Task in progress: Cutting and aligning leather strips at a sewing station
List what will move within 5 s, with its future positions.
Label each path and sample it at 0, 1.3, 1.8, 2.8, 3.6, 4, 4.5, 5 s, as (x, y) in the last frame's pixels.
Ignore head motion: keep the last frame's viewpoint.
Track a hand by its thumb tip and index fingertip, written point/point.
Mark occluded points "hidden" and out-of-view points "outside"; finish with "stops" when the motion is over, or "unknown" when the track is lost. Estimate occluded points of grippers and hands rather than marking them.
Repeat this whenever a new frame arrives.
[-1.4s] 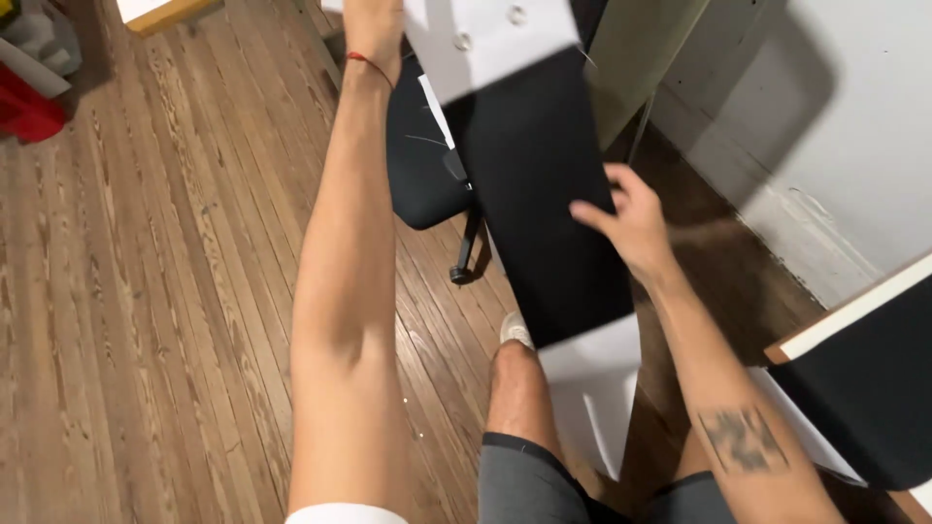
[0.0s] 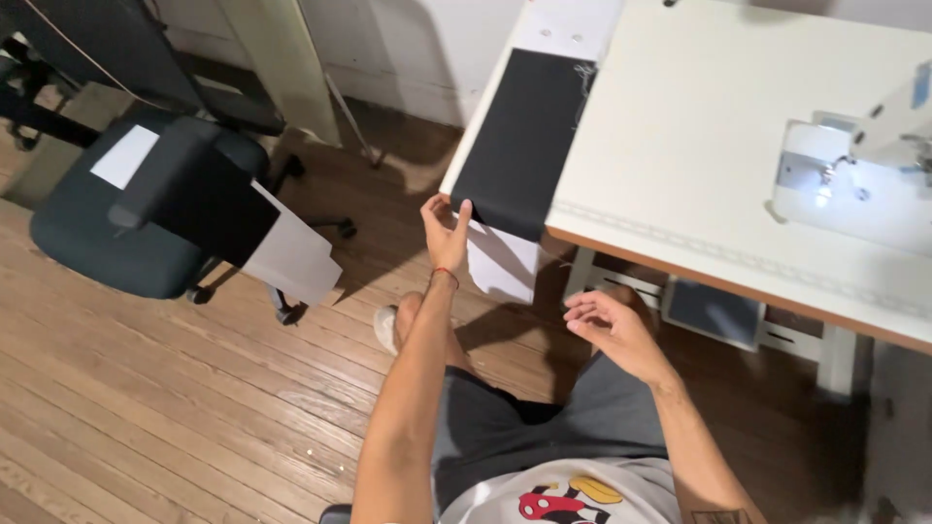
black and white leather strip with eyelets: (524, 143) (542, 99) (590, 105) (689, 235) (719, 236) (703, 251) (730, 245) (695, 241)
black-handled scissors: hidden outside outside outside outside outside (744, 333) (677, 292)
left hand: (468, 201)/(439, 195) (443, 206)/(428, 191) (490, 228)/(482, 204) (662, 231)/(654, 175) (691, 239)/(697, 192) (667, 257)/(684, 231) (676, 251)/(685, 238) (670, 254)/(676, 245)
right hand: (569, 327)/(566, 304) (677, 152)/(700, 110) (645, 191)/(628, 200) (655, 203)/(664, 154) outside outside (778, 331)/(719, 351) (672, 290)/(645, 306)

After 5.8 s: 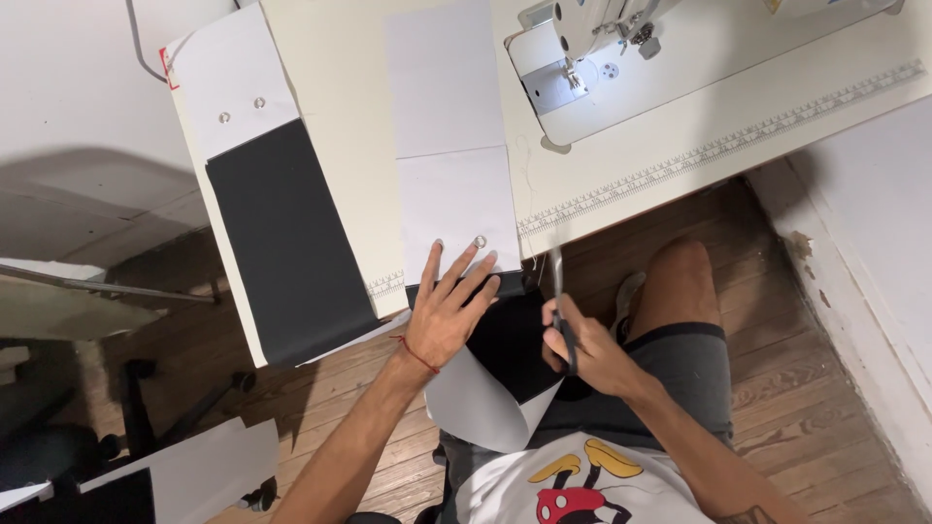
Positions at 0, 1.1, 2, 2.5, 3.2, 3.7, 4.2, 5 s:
black-handled scissors: (561, 309) (808, 252) (563, 156) (635, 149) (592, 198) (703, 164) (594, 180) (731, 73)
left hand: (504, 296)/(502, 280) (504, 271)/(493, 202) (487, 215)/(480, 208) (489, 213)/(480, 204) (487, 214)/(479, 191) (486, 215)/(485, 190) (486, 215)/(482, 193) (508, 207)/(503, 176)
right hand: (543, 331)/(542, 328) (723, 260)/(741, 247) (522, 179)/(544, 167) (568, 186)/(614, 166) (540, 207)/(568, 183) (628, 183)/(668, 178) (596, 208)/(604, 177) (744, 129)/(743, 110)

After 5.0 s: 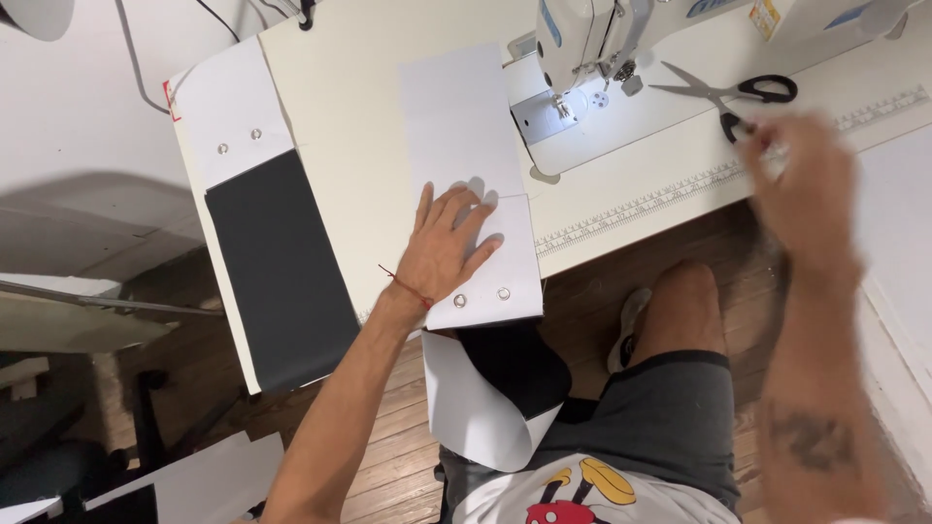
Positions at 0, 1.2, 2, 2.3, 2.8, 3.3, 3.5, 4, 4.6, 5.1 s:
black and white leather strip with eyelets: (510, 362) (553, 292) (569, 286) (570, 280) (573, 278) (573, 281) (575, 277) stops
left hand: (497, 238)/(492, 206) (553, 177)/(538, 134) (566, 116)/(549, 124) (561, 128)/(552, 129) (588, 140)/(568, 125) (551, 102)/(534, 88) (524, 67)/(520, 51) (563, 157)/(552, 107) (569, 152)/(558, 108) (568, 146)/(557, 106)
right hand: (737, 157)/(737, 137) (585, 280)/(579, 234) (599, 276)/(583, 215) (601, 279)/(581, 216) (602, 276)/(580, 214) (604, 276)/(582, 216) (601, 267)/(586, 207) (610, 268)/(595, 208) (613, 261)/(605, 205) (612, 261)/(599, 205)

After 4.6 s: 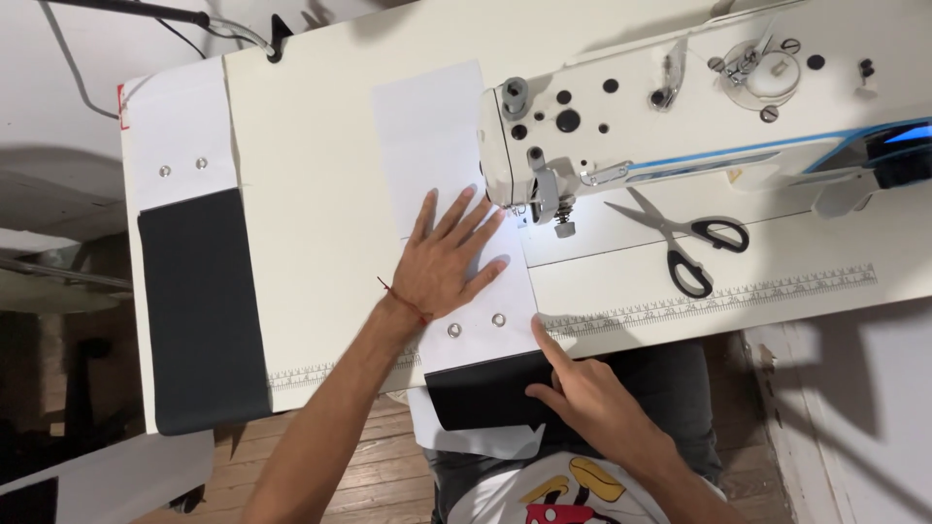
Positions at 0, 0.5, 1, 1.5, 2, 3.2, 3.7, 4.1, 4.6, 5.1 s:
black and white leather strip with eyelets: (491, 397) (489, 391) (488, 389) (487, 390) (483, 371) (478, 377) (483, 378) (489, 408) (489, 397) (492, 387)
left hand: (504, 260)/(502, 211) (504, 252)/(503, 206) (505, 250)/(502, 206) (507, 255)/(507, 215) (520, 270)/(514, 217) (509, 275)/(506, 222) (513, 276)/(506, 222) (522, 294)/(505, 217) (521, 284)/(503, 207) (521, 271)/(492, 205)
right hand: (522, 385)/(535, 315) (524, 380)/(527, 314) (522, 378)/(526, 312) (525, 386)/(523, 315) (569, 211)/(565, 203) (748, 232)/(773, 209) (526, 394)/(549, 375) (532, 417)/(569, 423) (532, 416)/(575, 423) (535, 415)/(579, 421)

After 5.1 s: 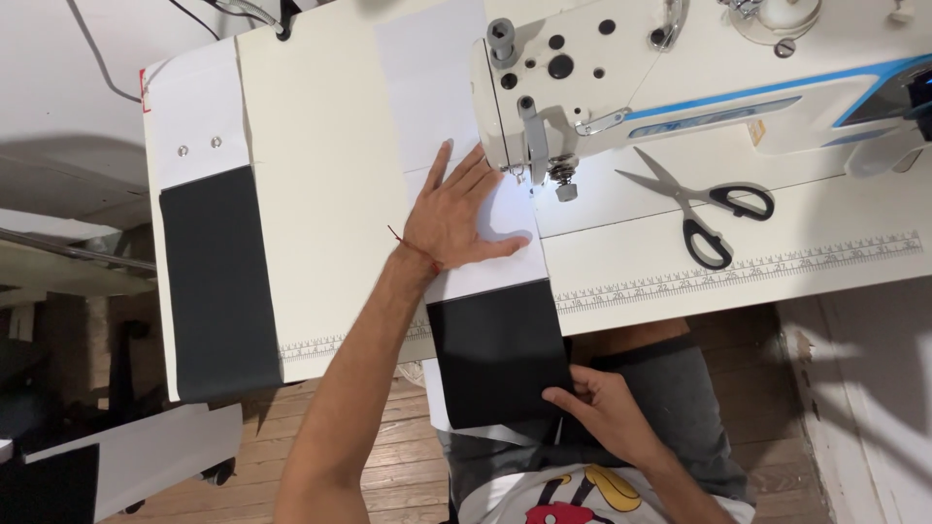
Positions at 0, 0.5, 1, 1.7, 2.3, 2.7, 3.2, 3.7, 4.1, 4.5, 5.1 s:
black and white leather strip with eyelets: (499, 361) (497, 356) (478, 356) (497, 362) (496, 343) (495, 331) (489, 321) (490, 309) (485, 301) stops
left hand: (528, 242)/(498, 175) (525, 221)/(510, 148) (527, 219)/(515, 141) (540, 240)/(514, 162) (534, 225)/(518, 133) (532, 212)/(510, 118) (530, 202)/(506, 103) (519, 198)/(498, 162) (512, 189)/(512, 135) (512, 183)/(514, 125) (513, 179)/(504, 130)
right hand: (545, 392)/(590, 399) (546, 398)/(583, 407) (511, 416)/(520, 409) (545, 427)/(546, 426) (547, 413)/(571, 421) (548, 405)/(558, 410) (544, 402)/(542, 401) (541, 391)/(560, 399) (741, 244)/(751, 235) (773, 190)/(834, 148) (779, 187)/(839, 151)

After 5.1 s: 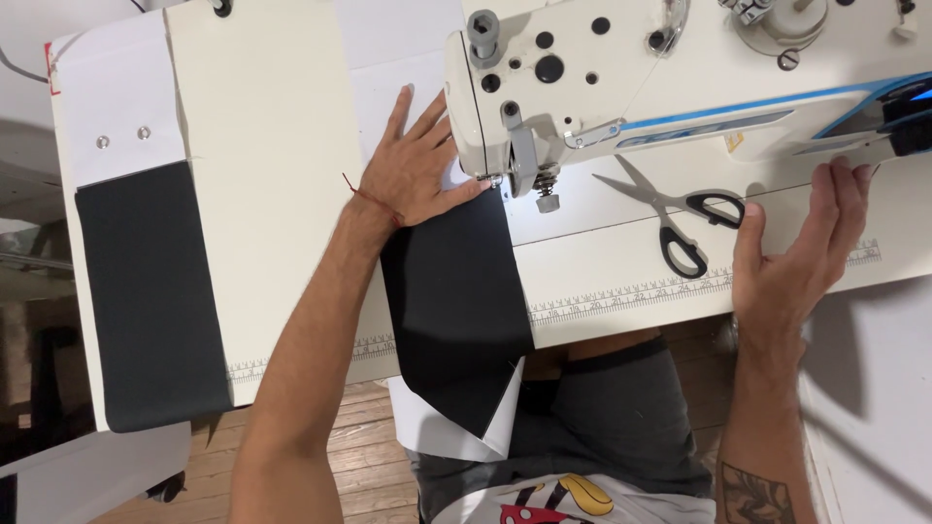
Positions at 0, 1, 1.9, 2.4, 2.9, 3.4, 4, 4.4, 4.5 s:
black and white leather strip with eyelets: (457, 306) (456, 305) (457, 305) (451, 290) (447, 294) (448, 297) (371, 348) (370, 363) (370, 363)
black-handled scissors: (667, 205) (667, 205) (667, 205) (667, 205) (654, 221) (654, 236) (492, 329) (441, 305) (434, 296)
left hand: (489, 184)/(479, 129) (484, 182)/(485, 117) (489, 185)/(487, 120) (359, 185)/(333, 157) (406, 194)/(354, 166) (400, 175)/(334, 132) (313, 254)/(240, 215) (322, 270)/(250, 229) (322, 271)/(253, 231)
right hand: (761, 200)/(823, 166) (759, 207)/(825, 170) (777, 210)/(815, 187) (687, 238)/(704, 210) (678, 263)/(696, 225) (686, 270)/(701, 219) (494, 346)/(483, 391) (443, 314)/(445, 363) (429, 303)/(424, 333)

